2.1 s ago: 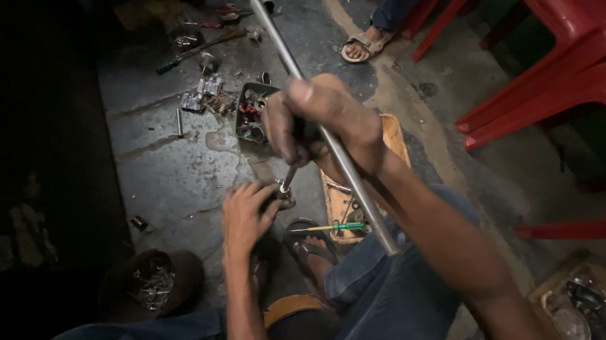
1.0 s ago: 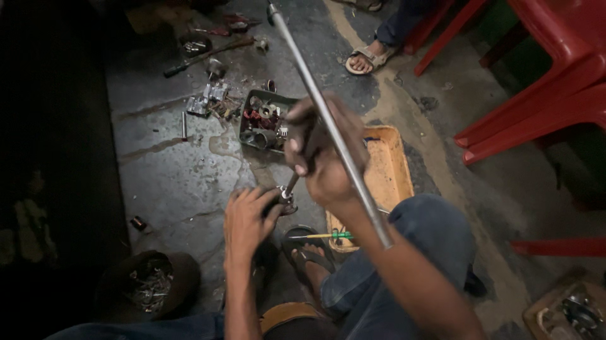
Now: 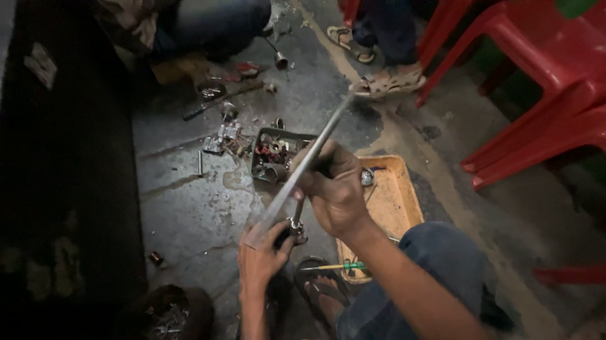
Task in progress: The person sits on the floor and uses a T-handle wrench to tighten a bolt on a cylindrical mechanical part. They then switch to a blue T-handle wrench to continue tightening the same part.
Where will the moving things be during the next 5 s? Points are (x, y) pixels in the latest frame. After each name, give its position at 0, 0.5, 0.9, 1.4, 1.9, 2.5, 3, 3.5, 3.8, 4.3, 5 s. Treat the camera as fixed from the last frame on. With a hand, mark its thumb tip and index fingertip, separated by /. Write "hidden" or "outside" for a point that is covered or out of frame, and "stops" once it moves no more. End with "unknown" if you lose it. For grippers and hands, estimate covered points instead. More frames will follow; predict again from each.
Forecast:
steel T-handle wrench: (309, 165) (313, 170) (318, 169) (310, 168) (320, 162) (314, 169) (318, 171) (311, 157) (315, 162) (314, 168) (322, 162)
right hand: (303, 175)/(308, 160) (306, 183)/(309, 165) (331, 161)/(290, 184) (324, 163)/(308, 165) (310, 165)/(313, 148) (324, 165)/(317, 149) (315, 145)/(300, 145) (323, 148)/(296, 163) (330, 164)/(315, 141) (322, 141)/(297, 157) (325, 140)/(302, 160)

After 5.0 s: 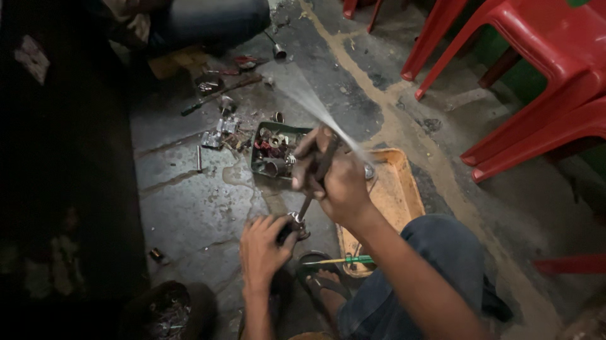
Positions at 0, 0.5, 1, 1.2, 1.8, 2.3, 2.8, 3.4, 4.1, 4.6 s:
steel T-handle wrench: (325, 156) (319, 157) (371, 154) (398, 153) (331, 180) (334, 175) (333, 175) (323, 160) (324, 168) (309, 164)
right hand: (328, 133)/(305, 154) (319, 173)/(310, 150) (416, 148)/(365, 153) (459, 155)/(399, 156) (353, 179)/(318, 186) (363, 169)/(323, 173) (356, 170)/(327, 180) (335, 152)/(310, 161) (345, 165)/(314, 172) (318, 172)/(299, 168)

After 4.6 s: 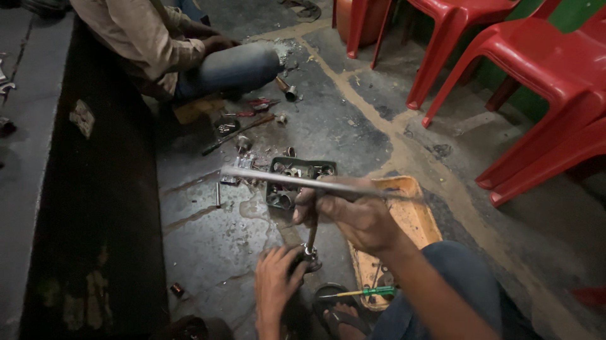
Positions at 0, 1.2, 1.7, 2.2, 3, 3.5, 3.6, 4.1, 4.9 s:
steel T-handle wrench: (316, 196) (311, 197) (312, 205) (310, 199) (307, 197) (325, 193) (319, 199) (319, 209) (332, 203)
right hand: (325, 204)/(307, 200) (318, 205)/(306, 199) (306, 211)/(307, 206) (316, 211)/(294, 208) (313, 198)/(294, 199) (301, 216)/(305, 199) (307, 212)/(304, 200) (304, 225)/(320, 210) (313, 213)/(326, 207)

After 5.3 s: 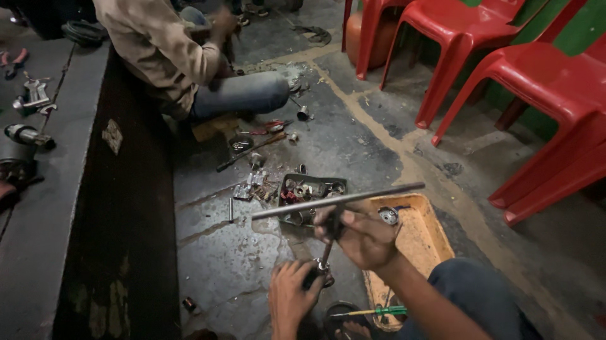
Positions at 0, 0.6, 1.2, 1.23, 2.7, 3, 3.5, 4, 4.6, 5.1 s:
steel T-handle wrench: (336, 212) (349, 212) (341, 226) (339, 226) (353, 208) (358, 221) (375, 216) (347, 208) (361, 220) (361, 225)
left hand: (323, 278)/(315, 263) (322, 279)/(315, 264) (332, 285)/(314, 264) stops
right hand: (345, 216)/(324, 217) (330, 219)/(335, 212) (309, 209)/(311, 190) (310, 211)/(314, 190) (372, 225)/(348, 206) (320, 215)/(343, 203) (373, 215)/(343, 187) (363, 220)/(332, 190) (349, 217)/(329, 194) (369, 213)/(337, 194)

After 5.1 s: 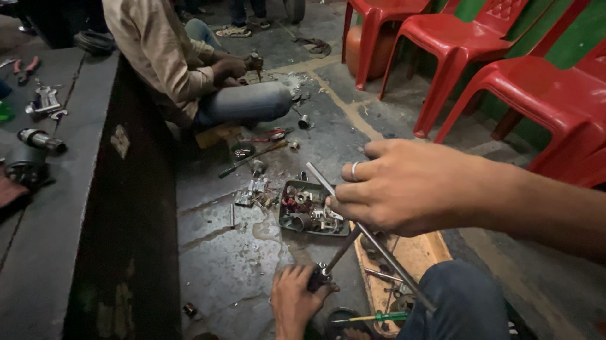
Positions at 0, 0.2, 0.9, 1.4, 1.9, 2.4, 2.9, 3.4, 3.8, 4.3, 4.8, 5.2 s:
steel T-handle wrench: (362, 229) (357, 232) (340, 242) (327, 234) (336, 217) (332, 224) (327, 229) (318, 212) (343, 213) (333, 214) (329, 229) (342, 229)
left hand: (335, 289)/(316, 270) (334, 289)/(314, 271) (325, 289)/(305, 275) (331, 290)/(305, 276) (331, 291)/(312, 263) (329, 286)/(319, 269) (320, 289)/(317, 271) (330, 288)/(315, 267) (330, 288)/(318, 269) (328, 287)/(314, 263) (327, 285)/(318, 269) (325, 285)/(321, 267)
right hand: (370, 217)/(338, 199) (370, 229)/(341, 218) (326, 243)/(335, 216) (308, 230)/(329, 207) (315, 203)/(329, 200) (303, 218)/(332, 224) (345, 249)/(322, 249) (322, 180)/(310, 210) (337, 207)/(326, 202) (332, 216)/(328, 199) (328, 200)/(320, 230) (344, 195)/(334, 225)

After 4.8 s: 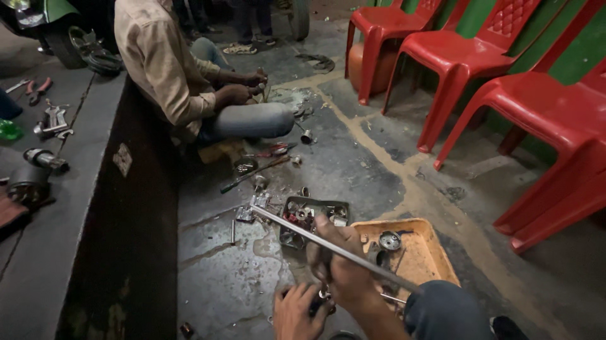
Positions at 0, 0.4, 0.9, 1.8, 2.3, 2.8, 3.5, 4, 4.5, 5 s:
steel T-handle wrench: (327, 249) (340, 250) (330, 239) (330, 235) (330, 241) (348, 237) (350, 238) (351, 236) (348, 235) (343, 227)
right hand: (326, 220)/(318, 250) (343, 214)/(332, 246) (321, 248)/(332, 222) (325, 244)/(335, 223) (334, 225)/(328, 228) (358, 203)/(340, 242) (359, 209)/(338, 245) (360, 211)/(346, 236) (337, 246)/(347, 222) (349, 196)/(333, 228)

